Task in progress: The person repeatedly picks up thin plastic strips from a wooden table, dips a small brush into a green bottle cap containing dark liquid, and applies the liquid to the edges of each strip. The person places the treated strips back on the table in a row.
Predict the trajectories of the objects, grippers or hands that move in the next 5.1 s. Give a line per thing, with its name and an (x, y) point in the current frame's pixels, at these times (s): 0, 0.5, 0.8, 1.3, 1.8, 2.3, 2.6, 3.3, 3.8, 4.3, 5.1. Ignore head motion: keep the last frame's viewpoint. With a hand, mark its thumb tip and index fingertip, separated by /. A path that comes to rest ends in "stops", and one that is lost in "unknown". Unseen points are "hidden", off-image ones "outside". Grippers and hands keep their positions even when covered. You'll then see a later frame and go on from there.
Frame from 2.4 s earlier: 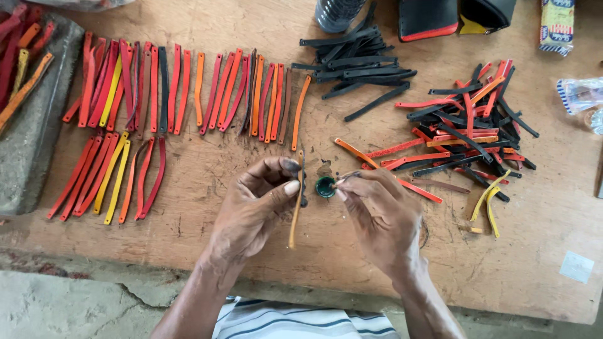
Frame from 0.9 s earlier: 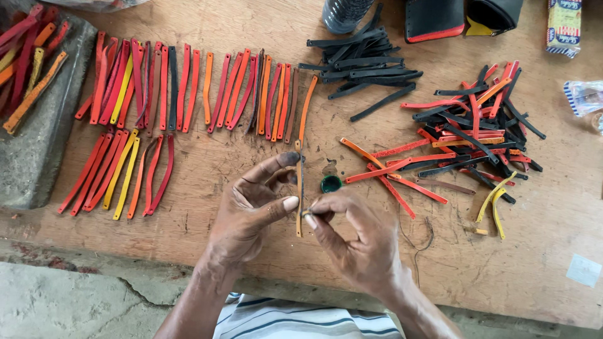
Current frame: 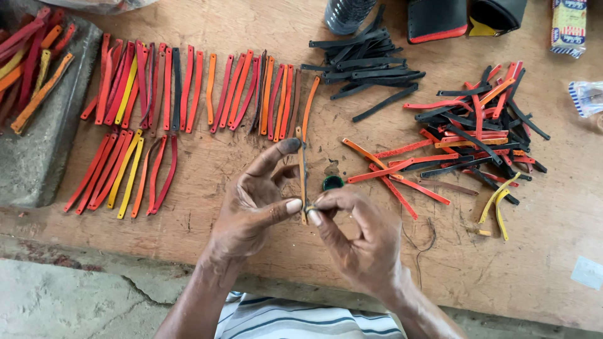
tan strip with end holes: (302, 176) (302, 174) (302, 171) (301, 172) (302, 174) (310, 180) (312, 187) (304, 171) (310, 181) (322, 211) (279, 190)
small dye applicator brush: (310, 208) (309, 222) (309, 214) (313, 221) (309, 220) (317, 210) (319, 188) (319, 219) (316, 215) (332, 162) (333, 183)
left hand: (298, 210)/(293, 146) (298, 207)/(292, 142) (299, 206)/(290, 142) (296, 204)/(289, 142) (298, 203)/(289, 141) (305, 214)/(300, 148) (307, 219)/(302, 153) (302, 203)/(295, 140) (304, 214)/(301, 148) (311, 247)/(315, 178) (285, 211)/(263, 168)
right hand: (314, 220)/(322, 207) (315, 227)/(323, 219) (312, 222)/(320, 215) (314, 228)/(324, 219) (315, 229)/(325, 219) (320, 220)/(330, 209) (322, 198)/(333, 188) (324, 230)/(336, 222) (323, 225)/(335, 214) (336, 171)/(347, 160) (338, 188)/(339, 177)

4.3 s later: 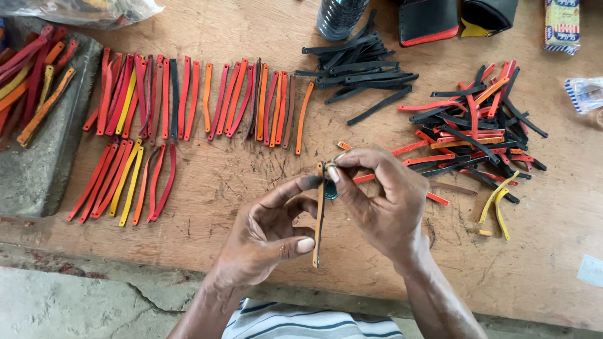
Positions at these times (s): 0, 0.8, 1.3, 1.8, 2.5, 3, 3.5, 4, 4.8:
tan strip with end holes: (320, 214) (280, 194) (275, 184) (282, 215) (302, 213) (298, 229) (309, 241) (311, 241) (305, 229)
small dye applicator brush: (329, 165) (332, 187) (331, 185) (342, 191) (321, 205) (322, 202) (320, 195) (328, 188) (312, 222)
left hand: (310, 249)/(313, 181) (286, 215)/(263, 173) (267, 218)/(299, 190) (302, 220)/(301, 212) (311, 221)/(314, 212) (309, 215)/(311, 211) (306, 206)/(310, 199) (307, 207)/(310, 200) (301, 199)/(304, 192)
right hand: (333, 173)/(344, 162) (338, 191)/(338, 180) (338, 188)/(335, 180) (348, 202)/(350, 193) (329, 210)/(329, 199) (330, 210)/(332, 196) (324, 207)/(334, 195) (329, 198)/(339, 188) (311, 226)/(316, 217)

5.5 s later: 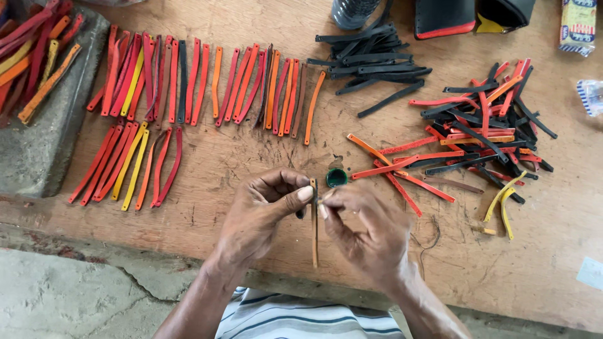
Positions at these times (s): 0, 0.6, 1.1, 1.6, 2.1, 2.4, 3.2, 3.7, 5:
tan strip with end holes: (315, 223) (317, 232) (296, 216) (301, 219) (308, 208) (304, 200) (309, 197) (310, 193) (311, 189)
small dye applicator brush: (320, 201) (324, 182) (338, 179) (338, 178) (318, 186) (311, 213) (318, 199) (317, 205) (321, 207)
left hand: (306, 196)/(307, 187) (311, 201)/(313, 193) (291, 194)/(287, 179) (294, 206)/(294, 182) (301, 209)/(301, 167) (298, 205)/(297, 160) (304, 214)/(300, 155) (307, 215)/(302, 150) (310, 217)/(302, 145)
right hand: (325, 210)/(333, 200) (331, 193)/(340, 184) (342, 184)/(344, 172) (344, 186)/(344, 174) (323, 195)/(328, 183) (314, 218)/(320, 211) (321, 208)/(330, 198) (324, 214)/(331, 202) (329, 217)/(337, 207)

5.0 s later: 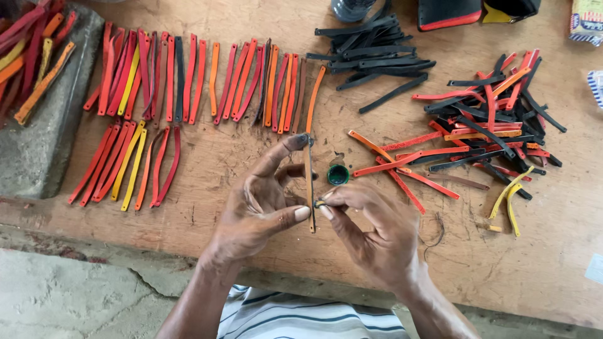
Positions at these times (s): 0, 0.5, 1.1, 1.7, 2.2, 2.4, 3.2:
tan strip with end holes: (309, 185) (311, 180) (305, 173) (306, 172) (310, 180) (313, 186) (317, 197)
small dye applicator brush: (319, 202) (318, 208) (323, 209) (323, 208) (322, 219) (321, 200) (325, 200)
left hand: (308, 213)/(300, 138) (310, 209)/(299, 135) (305, 203)/(292, 131) (308, 201)/(289, 127) (308, 208)/(297, 136) (310, 214)/(302, 141) (309, 227)/(308, 151)
right hand: (328, 212)/(336, 202) (324, 216)/(331, 206) (329, 223)/(336, 214) (327, 223)/(335, 212) (326, 230)/(336, 218) (323, 208)/(330, 200) (328, 209)/(339, 197)

